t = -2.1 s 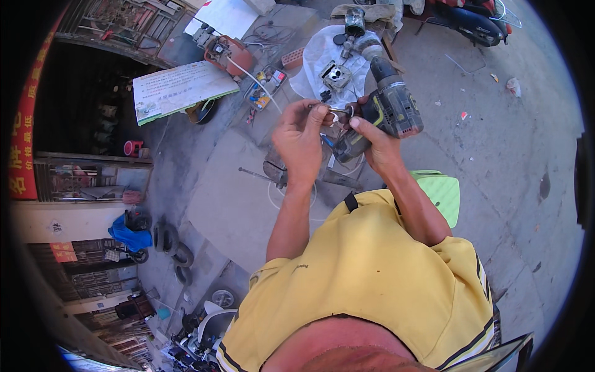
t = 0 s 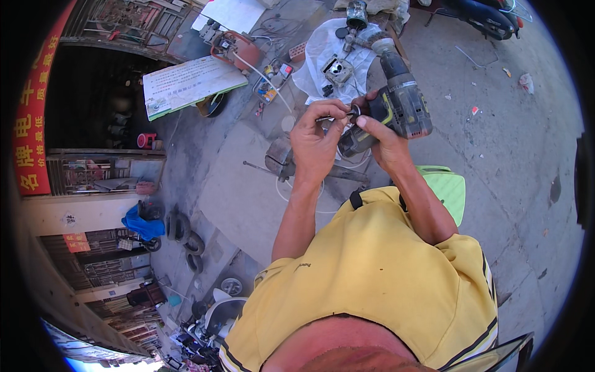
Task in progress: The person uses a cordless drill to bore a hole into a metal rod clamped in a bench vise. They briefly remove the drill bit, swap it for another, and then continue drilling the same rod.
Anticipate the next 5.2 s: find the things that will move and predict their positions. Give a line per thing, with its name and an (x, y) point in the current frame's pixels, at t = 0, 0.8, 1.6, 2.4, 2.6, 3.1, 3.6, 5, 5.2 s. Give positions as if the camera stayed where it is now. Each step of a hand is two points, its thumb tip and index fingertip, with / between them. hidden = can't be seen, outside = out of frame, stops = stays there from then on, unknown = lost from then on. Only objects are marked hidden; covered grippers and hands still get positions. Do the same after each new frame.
cordless drill with wire brush: (403, 104) (411, 106) (409, 107) (407, 102) (407, 103) (407, 106) (407, 110) (427, 133) (425, 130)
metal engine valve: (347, 113) (356, 114) (352, 115) (360, 114) (359, 114) (359, 115) (316, 117) (323, 92) (324, 94)
left hand: (345, 120)/(341, 113) (350, 125)/(344, 116) (338, 121)/(338, 113) (351, 120)/(349, 112) (353, 119)/(347, 112) (349, 118)/(340, 113) (302, 119)/(304, 116) (319, 91)/(321, 90) (321, 95)/(322, 96)
right hand: (360, 122)/(370, 95) (370, 121)/(380, 97) (368, 123)/(379, 98) (374, 121)/(376, 99) (373, 122)/(376, 100) (372, 126)/(376, 105) (377, 132)/(382, 112) (406, 144)/(412, 139) (405, 141)/(410, 136)

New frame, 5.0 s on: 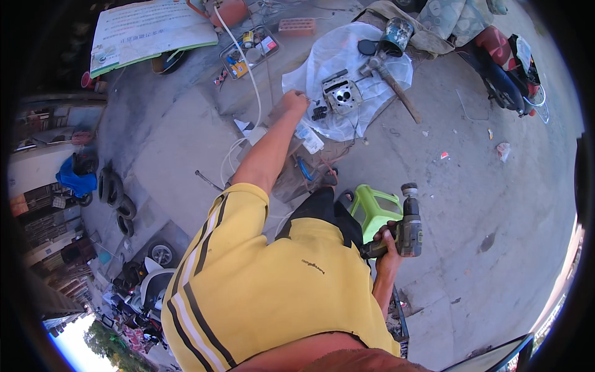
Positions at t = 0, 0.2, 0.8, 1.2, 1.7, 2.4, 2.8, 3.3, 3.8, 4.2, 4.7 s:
cordless drill with wire brush: (408, 229) (407, 226) (404, 218) (404, 217) (402, 197) (424, 189) (436, 205) (433, 173) (367, 172) (336, 202) (300, 219)
dark metal engine valve: hidden hidden hidden hidden hidden hidden (350, 81) (362, 95) (290, 171) (263, 205) (274, 231)
left hand: (302, 95)/(304, 94) (303, 100)/(303, 100) (306, 121)/(305, 119) (324, 181)/(324, 178) (286, 185)/(279, 177) (357, 119)/(354, 115) (356, 83)/(355, 83) (365, 102)/(364, 101) (290, 176)/(288, 169) (267, 208)/(267, 201) (268, 235)/(269, 229)
right hand: (385, 232)/(391, 223) (385, 230)/(391, 220) (381, 223)/(387, 213) (380, 223)/(388, 212) (382, 210)/(388, 199) (408, 202)/(413, 201) (420, 216)/(426, 212) (420, 186)/(424, 184) (361, 199)/(357, 186) (324, 228)/(319, 212) (285, 239)/(285, 222)

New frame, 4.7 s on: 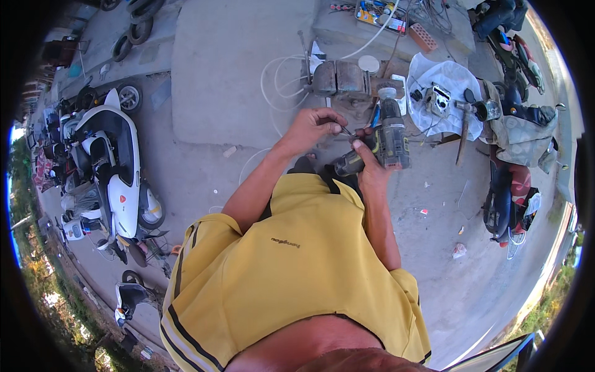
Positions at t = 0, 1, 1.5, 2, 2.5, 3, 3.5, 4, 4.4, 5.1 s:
cordless drill with wire brush: (390, 138) (389, 130) (377, 110) (369, 127) (367, 120) (367, 123) (365, 127) stops
dark metal engine valve: (346, 130) (350, 130) (339, 101) (338, 112) (342, 114) (343, 114) (342, 115) (340, 114) (339, 112) (337, 110)
left hand: (338, 128)/(342, 124) (338, 120)/(344, 121) (326, 97)/(329, 102) (335, 101)/(339, 106) (341, 106)/(345, 111) (343, 110)/(345, 114) (343, 110)/(344, 115) (340, 107)/(341, 114) (296, 58)/(294, 63) (301, 37)/(294, 51)
right hand: (356, 144)/(371, 130) (353, 139)/(370, 125) (341, 113)/(358, 103) (339, 122)/(353, 119) (340, 116)/(350, 115) (341, 118)/(350, 117) stops

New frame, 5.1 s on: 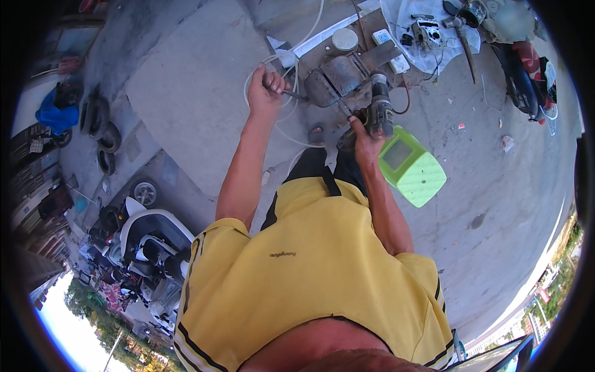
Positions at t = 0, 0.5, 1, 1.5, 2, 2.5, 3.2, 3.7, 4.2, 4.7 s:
bench vise handle bar: (285, 91) (316, 119) (291, 97) (272, 79) (305, 120) (306, 127) (270, 81) (306, 114) (309, 125) (312, 121)
left hand: (262, 63)/(266, 82) (337, 143)/(333, 144) (279, 73)/(283, 72) (270, 59)/(269, 64) (316, 118)/(321, 126) (305, 140)/(310, 145) (238, 56)/(246, 57) (313, 132)/(317, 126) (324, 137)/(328, 137) (327, 130)/(332, 138)

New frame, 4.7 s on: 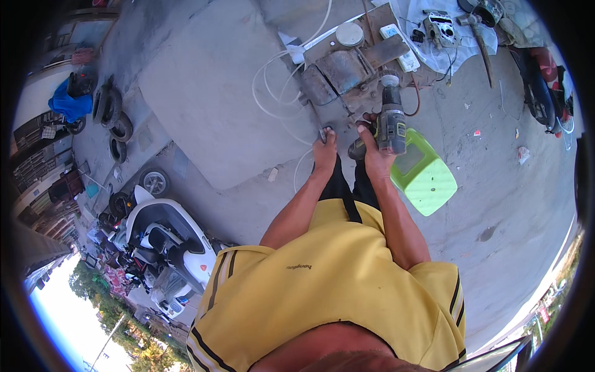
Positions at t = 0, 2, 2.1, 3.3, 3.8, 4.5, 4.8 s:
cordless drill with wire brush: (390, 124) (357, 141) stops
bench vise handle bar: (316, 119) (345, 162) stops
left hand: (330, 130)/(337, 138) (362, 159)/(353, 148) stops
right hand: (360, 128)/(372, 117) (341, 151)/(335, 143) stops

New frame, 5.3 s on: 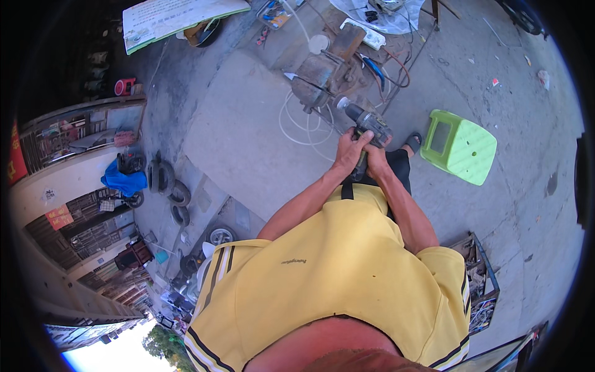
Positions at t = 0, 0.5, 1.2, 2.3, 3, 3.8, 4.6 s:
cordless drill with wire brush: (368, 124) (368, 123) (370, 125) (372, 126) (399, 128) (402, 130) (405, 130)
left hand: (370, 132)/(367, 132) (370, 129)/(366, 130) (373, 132)/(368, 132) (375, 131)/(368, 133) (327, 95)/(336, 97) (323, 90)/(333, 94) (349, 122)/(352, 132)
right hand: (358, 143)/(355, 137) (359, 140)/(354, 134) (362, 141)/(358, 136) (364, 142)/(359, 137) (386, 136)/(381, 131) (388, 139)/(383, 133) (391, 145)/(389, 137)

